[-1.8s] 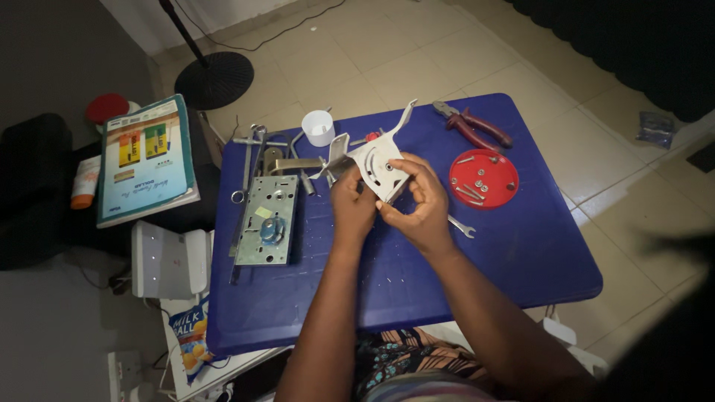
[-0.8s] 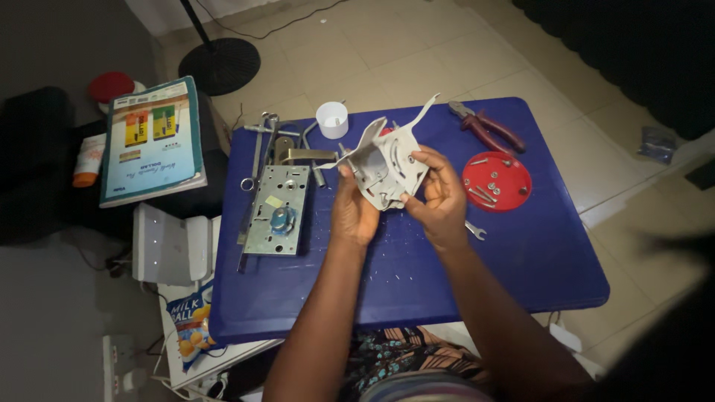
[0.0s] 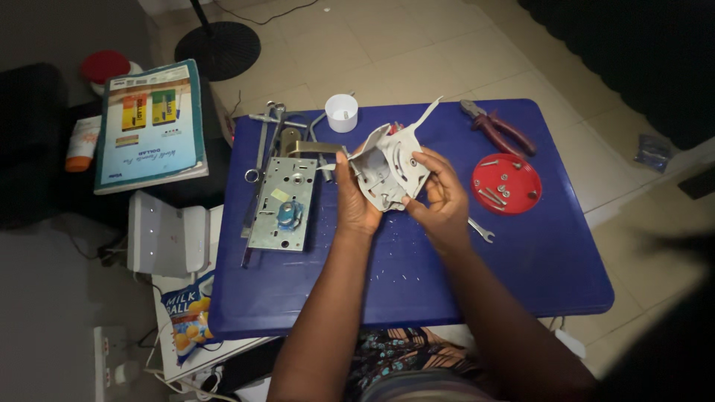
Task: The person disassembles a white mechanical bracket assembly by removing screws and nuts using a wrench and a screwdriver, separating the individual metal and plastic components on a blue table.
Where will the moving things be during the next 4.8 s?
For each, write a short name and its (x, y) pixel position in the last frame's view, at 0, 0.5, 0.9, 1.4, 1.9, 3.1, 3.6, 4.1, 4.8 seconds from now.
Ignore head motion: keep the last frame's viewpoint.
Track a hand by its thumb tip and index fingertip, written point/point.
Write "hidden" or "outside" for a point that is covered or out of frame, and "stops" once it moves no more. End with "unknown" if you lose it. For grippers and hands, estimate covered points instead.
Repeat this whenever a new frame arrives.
white H-shaped mounting bracket: (375, 151) (369, 152) (371, 153) (359, 145) (355, 139) (385, 118) (384, 134) (391, 125) (389, 139)
white U-shaped bracket with curved slots: (397, 176) (390, 182) (392, 184) (392, 191) (445, 180) (503, 158) stops
short silver bolt with nut: (385, 200) (381, 206) (382, 210) (384, 216) (431, 199) hidden hidden hidden hidden
left hand: (336, 155)/(373, 141) (329, 162)/(370, 141) (328, 167)/(370, 144) (316, 165)/(361, 136) (314, 157)/(344, 134) (399, 147)/(396, 119) (402, 150)/(393, 138) (415, 149)/(404, 118) (422, 149)/(420, 132)
right hand: (404, 202)/(416, 155) (393, 207)/(410, 154) (386, 204)/(409, 150) (390, 208)/(411, 155) (455, 179)/(467, 134) (515, 153)/(543, 127) (514, 153)/(538, 126) (516, 149)/(541, 123) (512, 150)/(535, 125)

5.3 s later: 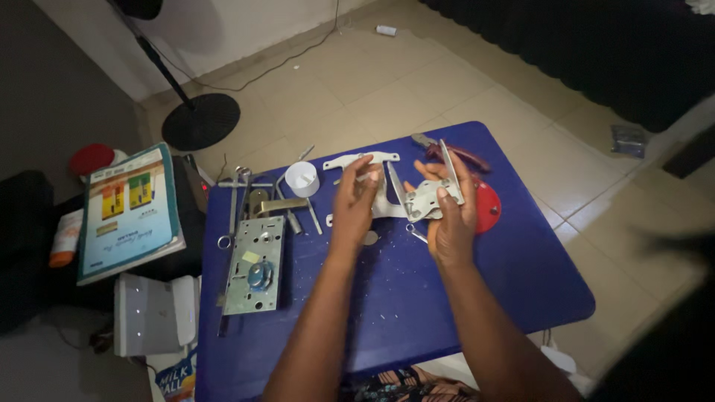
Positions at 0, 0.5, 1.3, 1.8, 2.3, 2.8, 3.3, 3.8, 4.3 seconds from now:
white U-shaped bracket with curved slots: (426, 192) (386, 190) (425, 191) (415, 193) (411, 196) (368, 177) (406, 193) (410, 197) (369, 178)
short silver bolt with nut: hidden hidden hidden hidden hidden (366, 205) (373, 213) (379, 220) (384, 227)
left hand: (378, 177)/(372, 157) (385, 209)/(362, 174) (430, 228)/(433, 188) (424, 229)/(421, 186) (421, 232)/(414, 184) (355, 198)/(342, 165) (412, 224)/(393, 177) (416, 229)/(400, 184) (361, 202)/(347, 165)
right hand: (438, 189)/(449, 154) (410, 196)/(397, 179) (426, 190)/(398, 183) (414, 196)/(395, 186) (408, 198)/(387, 186) (392, 207)/(377, 194) (399, 208)/(383, 201) (399, 212)/(383, 204) (393, 225)/(379, 206)

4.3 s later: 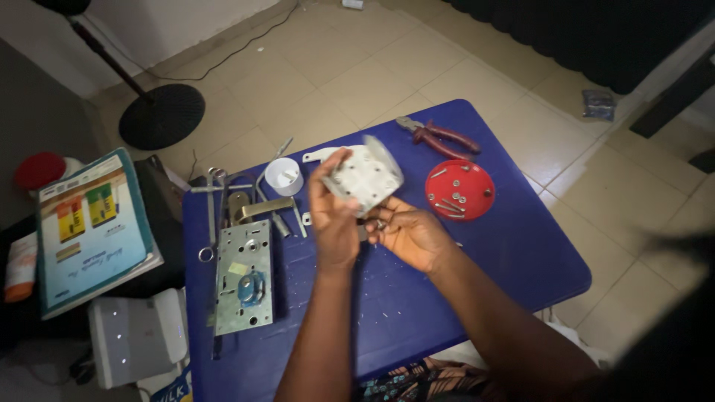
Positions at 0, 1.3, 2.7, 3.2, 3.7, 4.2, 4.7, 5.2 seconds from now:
white U-shaped bracket with curved slots: (364, 176) (400, 242) (386, 294) stops
short silver bolt with nut: (380, 224) hidden (390, 234) (376, 248) (378, 248) (380, 250) (379, 259) (378, 264)
left hand: (358, 204)/(336, 162) (402, 237)/(383, 196) (367, 245)/(363, 233) (373, 251)/(367, 245) (373, 252)/(371, 241) (384, 261)/(379, 238) (378, 268)/(375, 245) (376, 271)/(366, 245)
right hand: (389, 222)/(371, 202) (444, 191)/(438, 183) (398, 234)/(383, 223) (385, 258)/(390, 245) (383, 261)/(390, 244) (379, 260)/(384, 241) (386, 263)/(384, 255) (387, 267)/(384, 257)

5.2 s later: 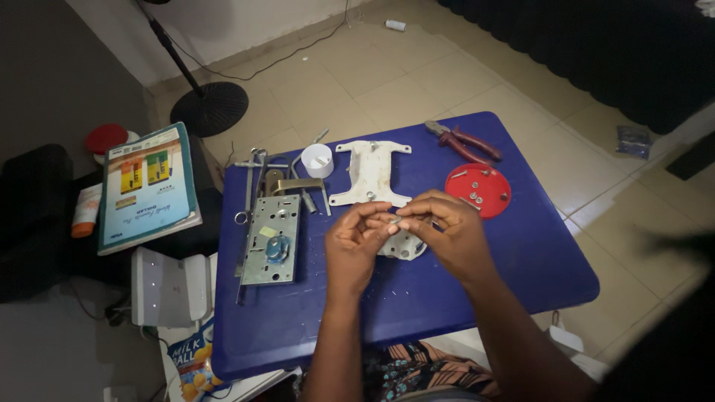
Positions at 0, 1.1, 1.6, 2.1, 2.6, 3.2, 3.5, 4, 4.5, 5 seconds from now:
left hand: (395, 227)/(389, 205) (391, 230)/(383, 206) (392, 231)/(384, 208) (392, 231)/(385, 208) (390, 229)/(383, 208) (391, 227)/(384, 206) (395, 227)/(393, 214) (392, 223)/(391, 210) (397, 226)/(396, 210) (396, 221)/(403, 213)

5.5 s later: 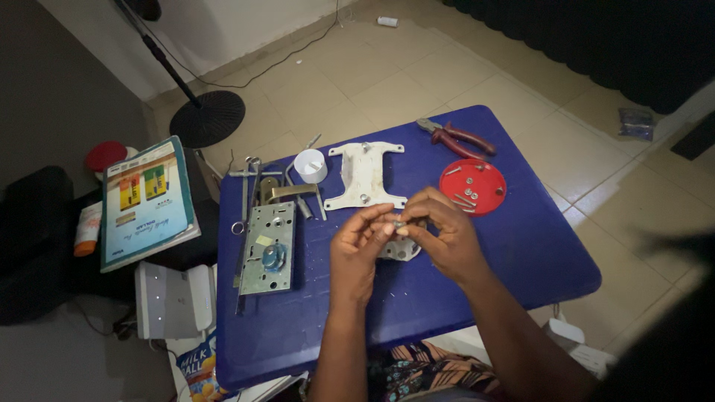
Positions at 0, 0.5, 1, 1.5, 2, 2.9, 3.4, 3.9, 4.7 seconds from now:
white U-shaped bracket with curved slots: (398, 246) (398, 246) (398, 246) (396, 242) (392, 254) (352, 182) (339, 181) (337, 183) (331, 186)
small silver combination wrench: hidden (444, 225) (444, 225) (432, 229) (438, 222) (403, 180) (387, 189) (372, 203) (386, 207)
short silver bolt with nut: (398, 224) (471, 195) hidden hidden hidden hidden hidden hidden hidden
left hand: (391, 229)/(387, 207) (357, 220)/(345, 201) (366, 231)/(351, 209) (389, 241)/(362, 213) (380, 231)/(375, 219) (318, 194)/(360, 162) (308, 194)/(341, 166) (309, 194)/(340, 169) (297, 195)/(338, 161)
right hand: (400, 231)/(403, 220) (470, 195)/(477, 188) (454, 219)/(455, 209) (434, 234)/(434, 228) (438, 234)/(436, 222) (397, 195)/(388, 182) (407, 207)/(387, 184) (380, 215)/(366, 194) (381, 213)/(369, 198)

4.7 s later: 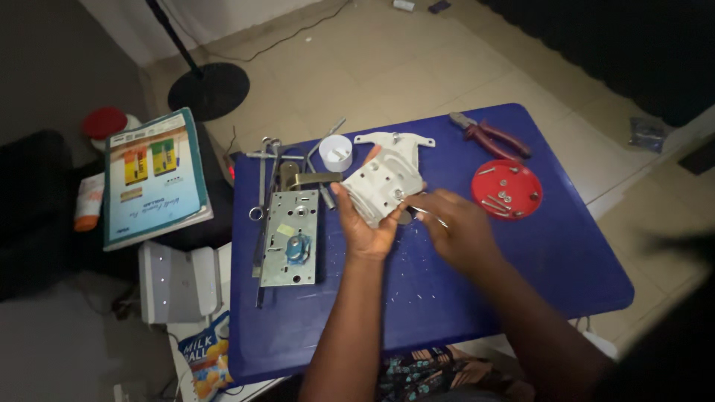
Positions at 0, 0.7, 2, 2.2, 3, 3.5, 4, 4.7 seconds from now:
white U-shaped bracket with curved slots: (381, 186) (378, 190) (369, 187) (371, 187) (378, 189) (367, 189) stops
small silver combination wrench: (426, 212) (405, 214) (407, 216) (401, 211) (398, 207) (395, 206) (394, 216) (385, 203)
left hand: (329, 191)/(372, 156) (336, 202)/(366, 155) (322, 197)/(354, 155) (328, 200)/(358, 153) (347, 204)/(361, 154) (316, 183)/(364, 154) (311, 196)/(349, 151) (322, 202)/(351, 153)
right hand: (420, 218)/(408, 201) (411, 225)/(401, 204) (411, 231)/(403, 205) (405, 224)/(396, 199) (396, 223)/(391, 199) (406, 218)/(393, 204) (397, 228)/(389, 202) (391, 222)/(380, 196)

